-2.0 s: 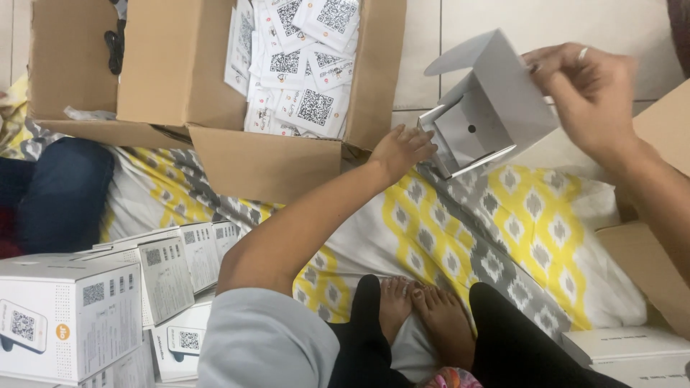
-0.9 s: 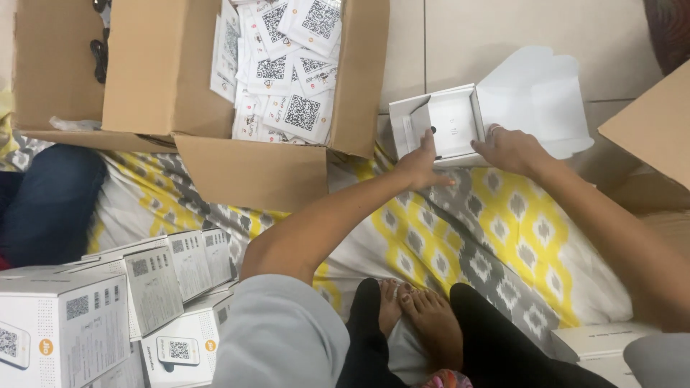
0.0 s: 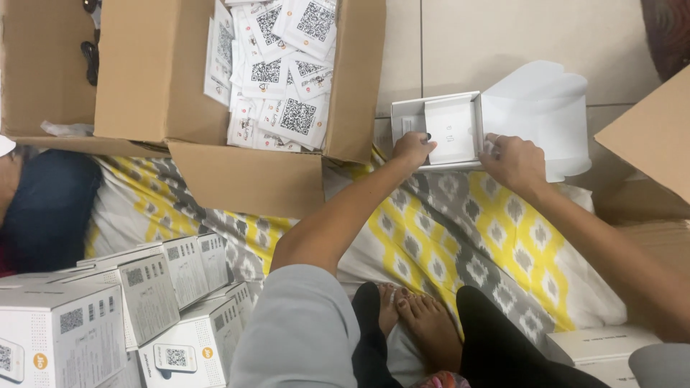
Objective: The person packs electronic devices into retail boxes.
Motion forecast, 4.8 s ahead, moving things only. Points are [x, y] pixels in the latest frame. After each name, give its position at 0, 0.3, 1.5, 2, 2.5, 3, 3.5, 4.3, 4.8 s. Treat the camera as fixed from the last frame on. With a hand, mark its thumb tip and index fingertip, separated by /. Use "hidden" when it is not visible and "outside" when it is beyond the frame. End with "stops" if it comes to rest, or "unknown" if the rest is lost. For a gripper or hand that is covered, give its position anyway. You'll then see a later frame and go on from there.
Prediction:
white retail box with flap lid: [451, 131] [446, 135] [468, 136] [422, 162] stops
plastic-wrapped QR speaker device: hidden hidden hidden hidden outside outside outside outside [611, 67]
left hand: [437, 143]/[428, 139] [443, 157]/[419, 140] [479, 127]/[461, 96] [610, 133]/[610, 77] outside outside outside outside [508, 98]/[522, 95]
right hand: [481, 157]/[488, 138] [479, 162]/[483, 141] [508, 128]/[504, 115] outside outside outside outside outside unknown

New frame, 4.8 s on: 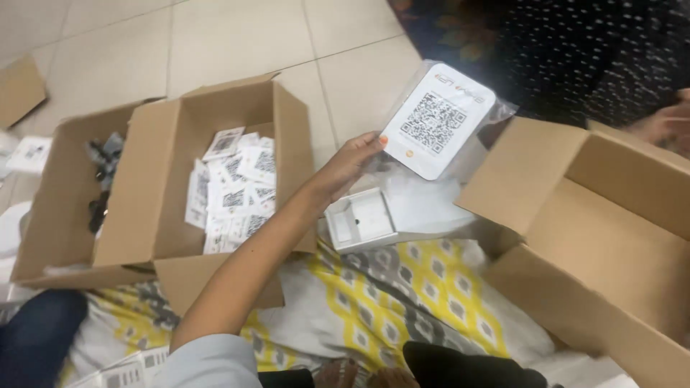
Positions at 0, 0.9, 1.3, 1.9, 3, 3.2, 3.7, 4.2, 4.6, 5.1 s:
plastic-wrapped QR speaker device: [437, 120] [368, 157] [360, 158] [371, 157] [353, 158] [361, 154] [368, 158] [366, 161] [360, 168] [362, 178]
left hand: [387, 141]/[400, 142] [359, 156]/[355, 148] [350, 160]/[347, 143] [345, 140]/[353, 140] [374, 164]/[376, 128] [374, 159]/[385, 131] [376, 161]/[359, 106] [373, 165]/[376, 146] [364, 154]/[361, 146] [360, 147]/[357, 140]

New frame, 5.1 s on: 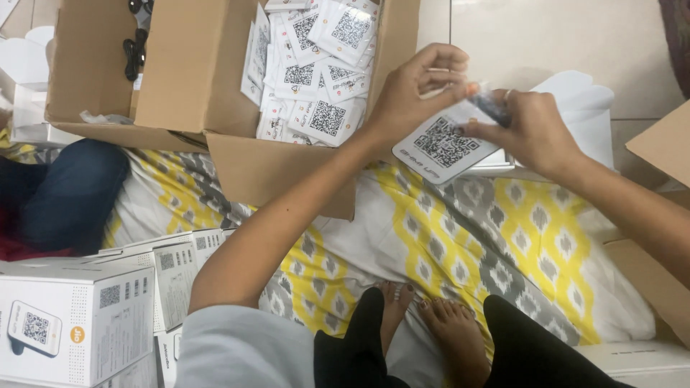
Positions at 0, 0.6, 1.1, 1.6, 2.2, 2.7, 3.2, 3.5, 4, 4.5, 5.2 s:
white retail box with flap lid: [487, 151] [487, 151] [487, 151] [487, 151] [485, 153] [473, 147] [470, 136] stops
plastic-wrapped QR speaker device: [450, 137] [487, 149] [481, 146] [482, 142] [498, 112] [479, 135] [466, 138] [475, 131] [470, 138] stops
left hand: [466, 97]/[459, 80] [498, 136]/[512, 67] [485, 135]/[465, 95] [484, 131]/[470, 107] [459, 167]/[434, 89] [442, 171]/[444, 102] [424, 170]/[435, 104] [444, 169]/[433, 100] [452, 169]/[429, 110] [449, 172]/[429, 112] [440, 184]/[464, 118]
right hand: [471, 131]/[486, 118] [504, 112]/[510, 110] [480, 114]/[492, 94] [486, 121]/[480, 77] [552, 97]/[530, 108] [523, 130]/[500, 135] [501, 141]/[498, 148] [497, 151]/[530, 131] [466, 188]/[469, 134] [462, 192]/[470, 131] [490, 179]/[486, 111]

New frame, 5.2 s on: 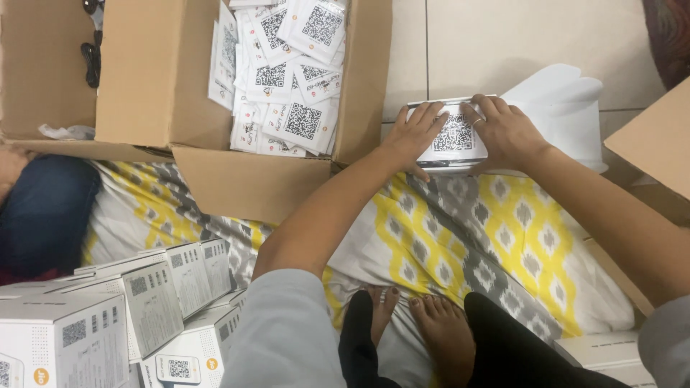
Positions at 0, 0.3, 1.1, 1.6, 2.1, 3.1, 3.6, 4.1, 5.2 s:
white QR code card packet: [302, 121] [302, 121] [302, 121] [302, 121] [302, 121] [308, 127] [298, 119] [261, 49] [434, 131]
left hand: [424, 182]/[444, 113] [424, 181]/[449, 106] [438, 173]/[435, 117] [426, 163]/[451, 133] [350, 66]/[351, 51] [292, 128]/[278, 116] [290, 122]/[278, 125] [253, 47]/[249, 52] [414, 172]/[426, 139]
right hand: [474, 176]/[466, 106] [471, 174]/[469, 108] [465, 177]/[480, 114] [473, 163]/[473, 122] [390, 121]/[392, 64] [339, 151]/[337, 125] [320, 148]/[314, 112] [342, 106]/[337, 47] [469, 157]/[448, 133]

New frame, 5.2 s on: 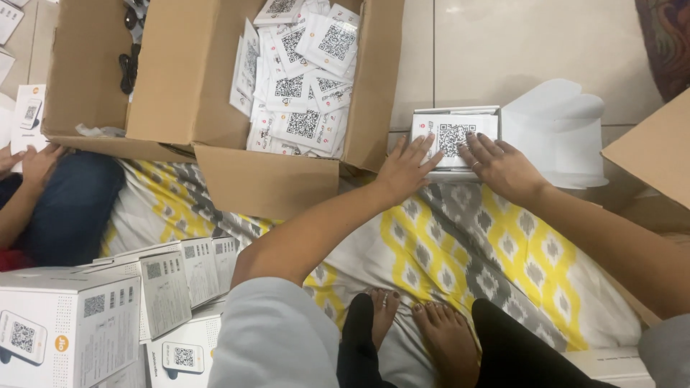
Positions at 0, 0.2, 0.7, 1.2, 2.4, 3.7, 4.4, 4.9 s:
white retail box with flap lid: [458, 142] [458, 142] [463, 133] [446, 125] [447, 101] [434, 118] [435, 116] [440, 132]
white QR code card packet: [454, 140] [453, 140] [443, 126] [443, 126] hidden hidden hidden hidden
left hand: [428, 183]/[441, 151] [427, 181]/[439, 148] [420, 154]/[439, 134] [465, 184]/[462, 165] [429, 155]/[414, 125] [412, 133]/[393, 113] [431, 121]/[406, 84] [429, 150]/[399, 97]
right hand: [485, 169]/[464, 145] [480, 181]/[475, 138] [543, 167]/[546, 167] [472, 178]/[474, 171] [484, 136]/[479, 112] [468, 131]/[480, 113] [461, 113]/[467, 90] [516, 106]/[486, 111]

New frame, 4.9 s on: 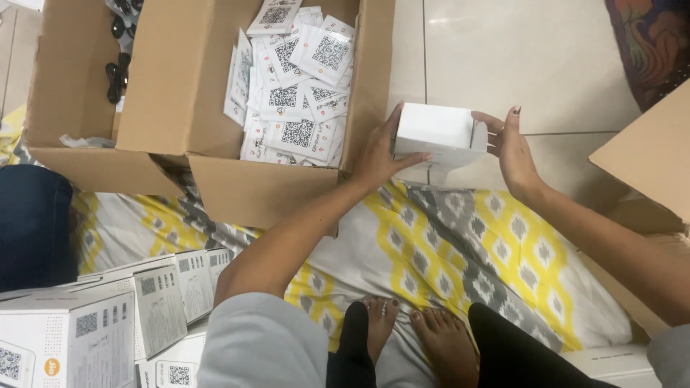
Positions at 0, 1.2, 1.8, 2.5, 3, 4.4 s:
left hand: [426, 153]/[397, 101] [408, 134]/[402, 98] [406, 125]/[403, 86] [406, 130]/[406, 90] [409, 126]/[407, 97] [410, 114]/[404, 95]
right hand: [511, 110]/[481, 114] [475, 125]/[475, 104] [487, 116]/[473, 107] [490, 119]/[475, 107] [492, 117]/[478, 106] [465, 148]/[476, 94]

